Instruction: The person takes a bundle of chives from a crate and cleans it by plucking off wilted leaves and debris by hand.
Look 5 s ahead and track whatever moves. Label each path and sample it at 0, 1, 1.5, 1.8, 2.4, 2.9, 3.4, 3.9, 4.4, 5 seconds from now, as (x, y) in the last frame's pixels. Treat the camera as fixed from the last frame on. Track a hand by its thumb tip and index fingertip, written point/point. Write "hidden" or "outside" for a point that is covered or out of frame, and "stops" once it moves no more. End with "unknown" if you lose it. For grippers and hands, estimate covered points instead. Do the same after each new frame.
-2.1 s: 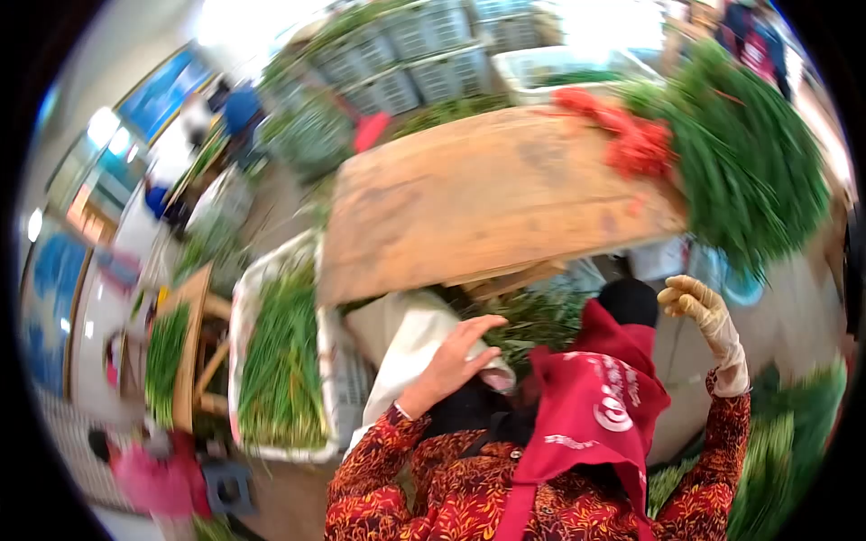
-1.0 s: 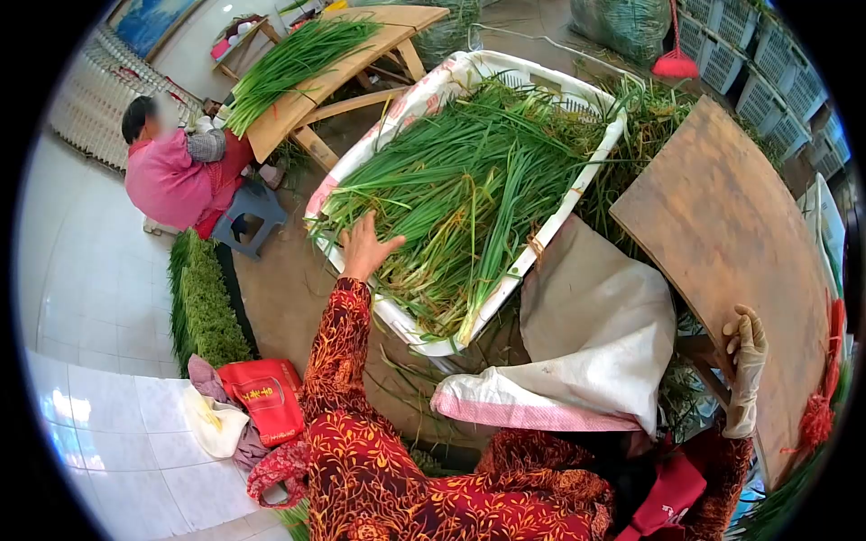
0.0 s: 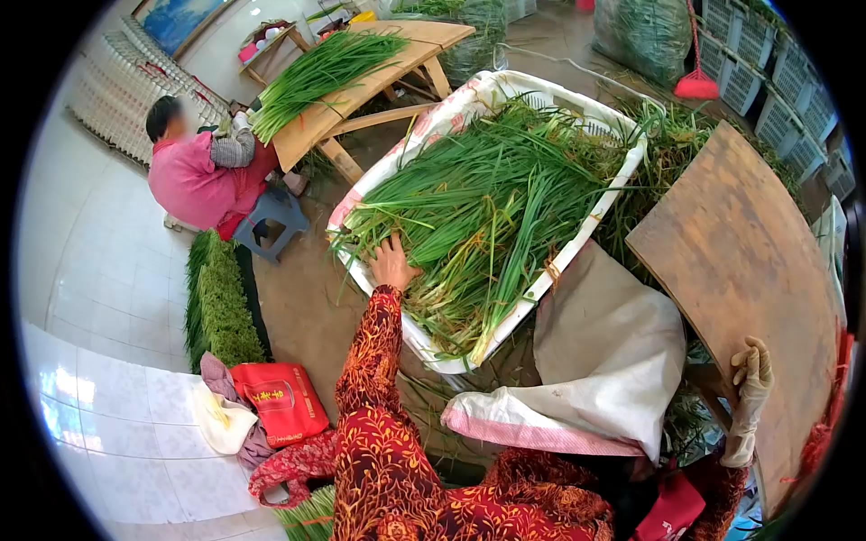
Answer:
bundle of green chives: (460, 203) (478, 211) (482, 206) (525, 216) (539, 255) (538, 268) (536, 263) (698, 264) (780, 294) (784, 292)
left hand: (418, 271)/(393, 234) (431, 274)/(404, 253) (420, 261)/(403, 245) (446, 271)/(431, 249) (585, 346)/(546, 300) (476, 284)/(450, 270) (544, 311)/(509, 290) (685, 398)/(663, 335) (746, 412)/(752, 357) (676, 279)/(668, 268)
right hand: (753, 349)/(748, 339) (752, 349)/(746, 338) (751, 347)/(745, 338) (721, 331)/(709, 319) (574, 282)/(559, 292) (573, 290)/(556, 293) (561, 299)/(552, 304) (721, 387)/(703, 342) (788, 372)/(771, 373) (782, 373)/(772, 370)

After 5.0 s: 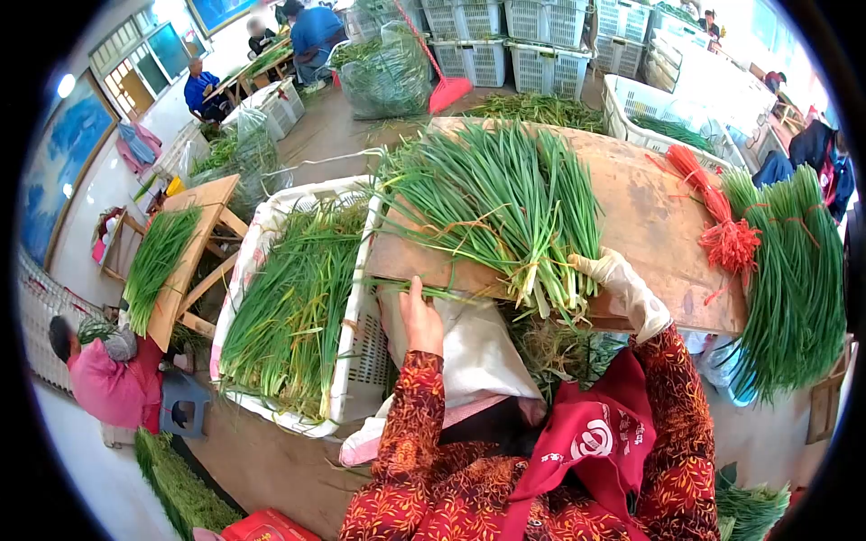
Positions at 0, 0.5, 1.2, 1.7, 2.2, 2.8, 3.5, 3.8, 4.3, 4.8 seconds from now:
bundle of green chives: (507, 210) (508, 208) (502, 201) (491, 227) (490, 216) (501, 223) outside (544, 67) (542, 46) (520, 37)
left hand: (413, 277)/(414, 272) (420, 296)/(397, 282) (503, 213)/(464, 209) (446, 243)/(448, 233) (449, 203)/(468, 204) (483, 199)/(487, 204) (551, 74)/(499, 25) (553, 134)/(529, 94) (563, 72)/(542, 48) (541, 62)/(521, 36)
right hand: (572, 256)/(570, 261) (572, 254)/(592, 272) (542, 199)/(539, 202) (546, 217)/(542, 212) (520, 197)/(522, 220) (508, 218)/(502, 217) (543, 116)/(544, 47) (547, 156)/(537, 112) (538, 120)/(528, 85) (535, 99)/(521, 67)

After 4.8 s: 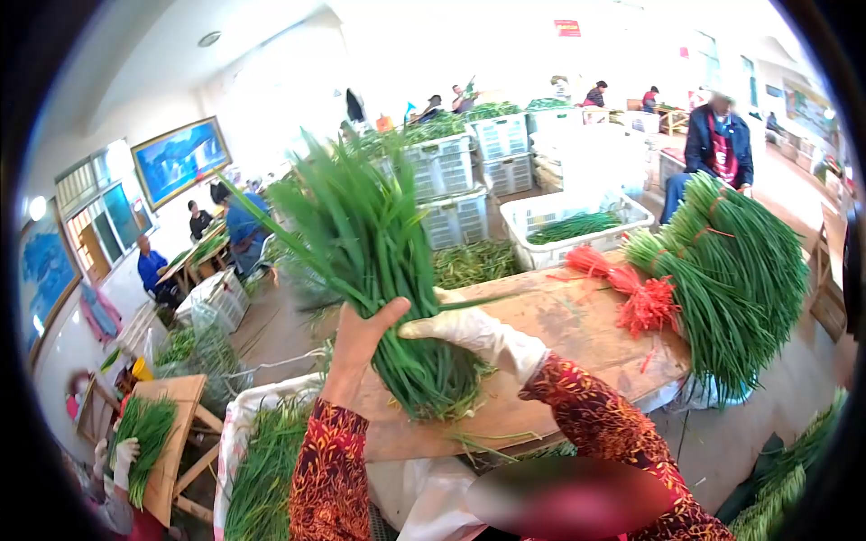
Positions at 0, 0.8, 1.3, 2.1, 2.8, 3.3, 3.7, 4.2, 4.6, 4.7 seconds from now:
bundle of green chives: (386, 277) (399, 306) (321, 417) (210, 435) (289, 463) (254, 480) (238, 480) (244, 478) (226, 488) (235, 492)
left hand: (403, 295)/(388, 270) (420, 300)/(422, 281) (200, 291)/(206, 285) (75, 362)/(84, 358) (109, 373)/(114, 362) (101, 401)/(106, 391) (90, 386)/(95, 373) (90, 375)/(96, 362) (57, 366)/(63, 353) unknown
right hand: (404, 328)/(395, 296) (401, 346)/(380, 325) (450, 461)/(434, 439) (495, 489)/(491, 479) (425, 445)/(401, 447) (401, 468)/(403, 483) (393, 473)/(384, 465) (424, 498)/(414, 494) (440, 481)/(426, 470) (387, 473)/(382, 480)

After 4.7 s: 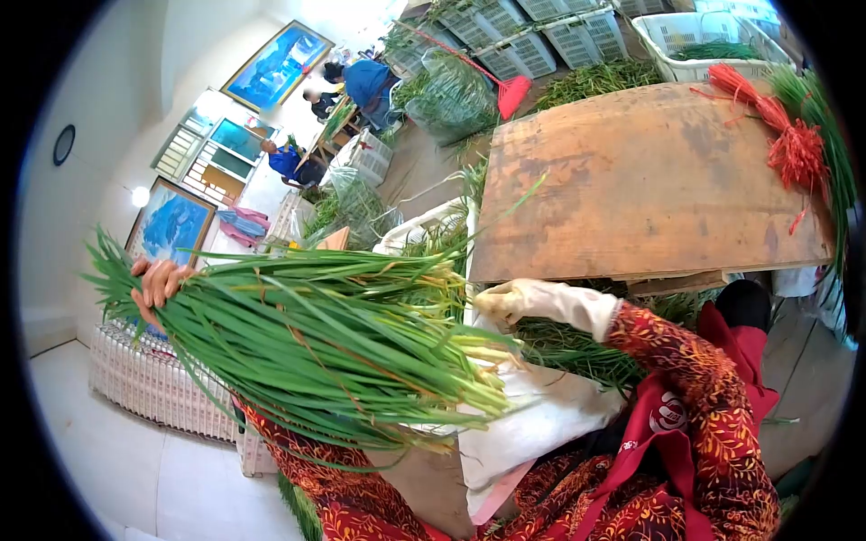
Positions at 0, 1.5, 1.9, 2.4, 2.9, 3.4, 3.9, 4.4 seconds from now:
bundle of green chives: (311, 331) (316, 331) (313, 334) (326, 325) (316, 338) (337, 337) (323, 335) (320, 336)
left hand: (134, 292)/(135, 277) (155, 287)/(158, 274) (154, 285)/(156, 272) (166, 279)/(169, 266) (155, 286)/(157, 272) (176, 281)/(179, 269) (169, 277)/(174, 264) (178, 284)/(182, 274)
right hand: (482, 302)/(484, 311) (557, 291)/(558, 292) (474, 301)/(469, 290) (530, 290)/(546, 314) (498, 303)/(499, 306) (534, 309)/(538, 322) (487, 307)/(488, 328) (588, 339)/(592, 329)

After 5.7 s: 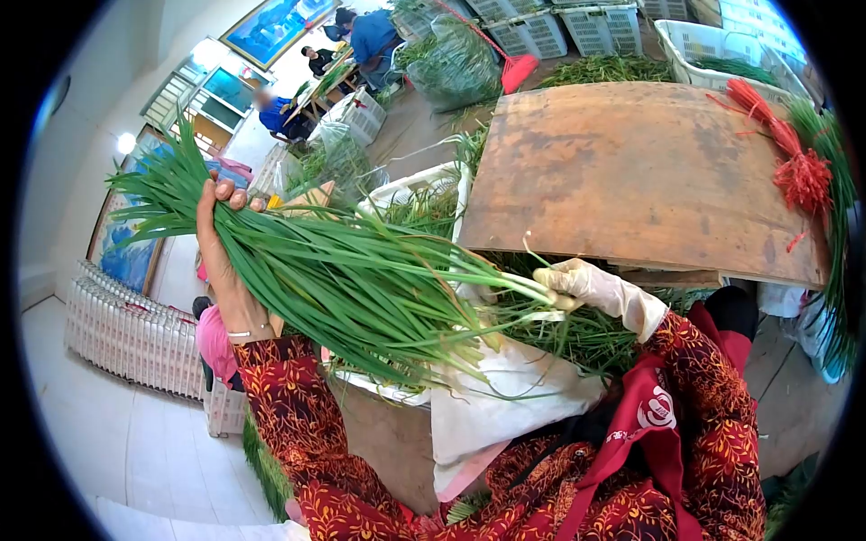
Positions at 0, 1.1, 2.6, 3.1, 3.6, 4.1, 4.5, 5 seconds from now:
bundle of green chives: (338, 277) (318, 276) (349, 266) (328, 270) (325, 278) (325, 280) (327, 277) (318, 276)
left hand: (207, 186)/(215, 175) (173, 215)/(178, 214) (184, 199)/(189, 196) (166, 213)/(172, 210) (168, 204)/(174, 201) (166, 206)/(172, 197) (178, 191)/(184, 185) (172, 213)/(177, 207)
right hand: (539, 278)/(539, 301) (586, 335)/(588, 329) (536, 273)/(496, 253) (592, 295)/(594, 305) (466, 266)/(465, 268) (501, 279)/(508, 280) (486, 279)/(488, 265) (595, 321)/(597, 307)

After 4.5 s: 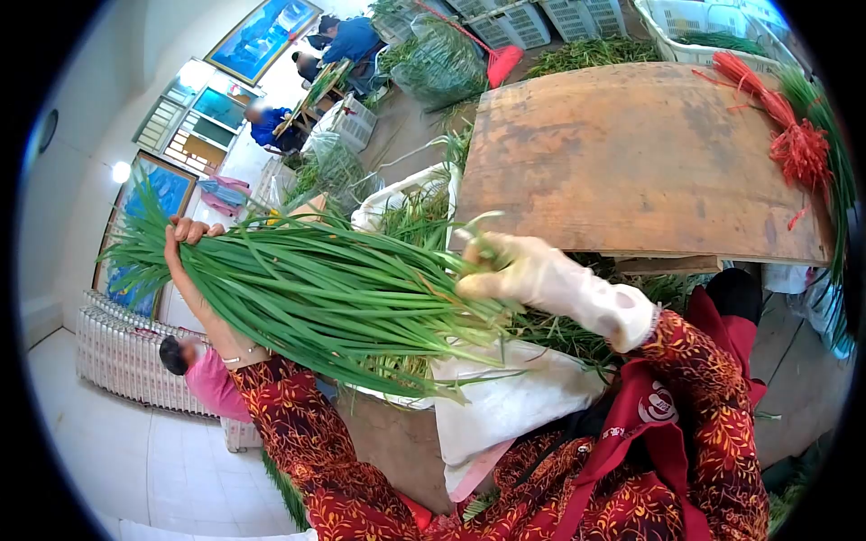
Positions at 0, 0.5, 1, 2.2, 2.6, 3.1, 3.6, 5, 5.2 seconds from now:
bundle of green chives: (318, 295) (310, 294) (313, 296) (313, 285) (318, 270) (411, 332) (425, 361) (405, 367) (418, 363)
left hand: (170, 228)/(175, 221) (167, 249)/(171, 241) (164, 245)/(169, 236) (180, 238)/(186, 241) (174, 213)/(179, 211) (283, 313)/(293, 307) (345, 392)/(335, 383) (321, 380)/(328, 374) (328, 381)/(336, 377)
right hand: (466, 287)/(471, 271) (593, 313)/(594, 299) (508, 288)/(519, 278) (585, 309)/(588, 297) (455, 301)/(452, 264) (528, 274)/(527, 279) (484, 311)/(493, 298) (461, 313)/(471, 322) (513, 271)/(518, 278)

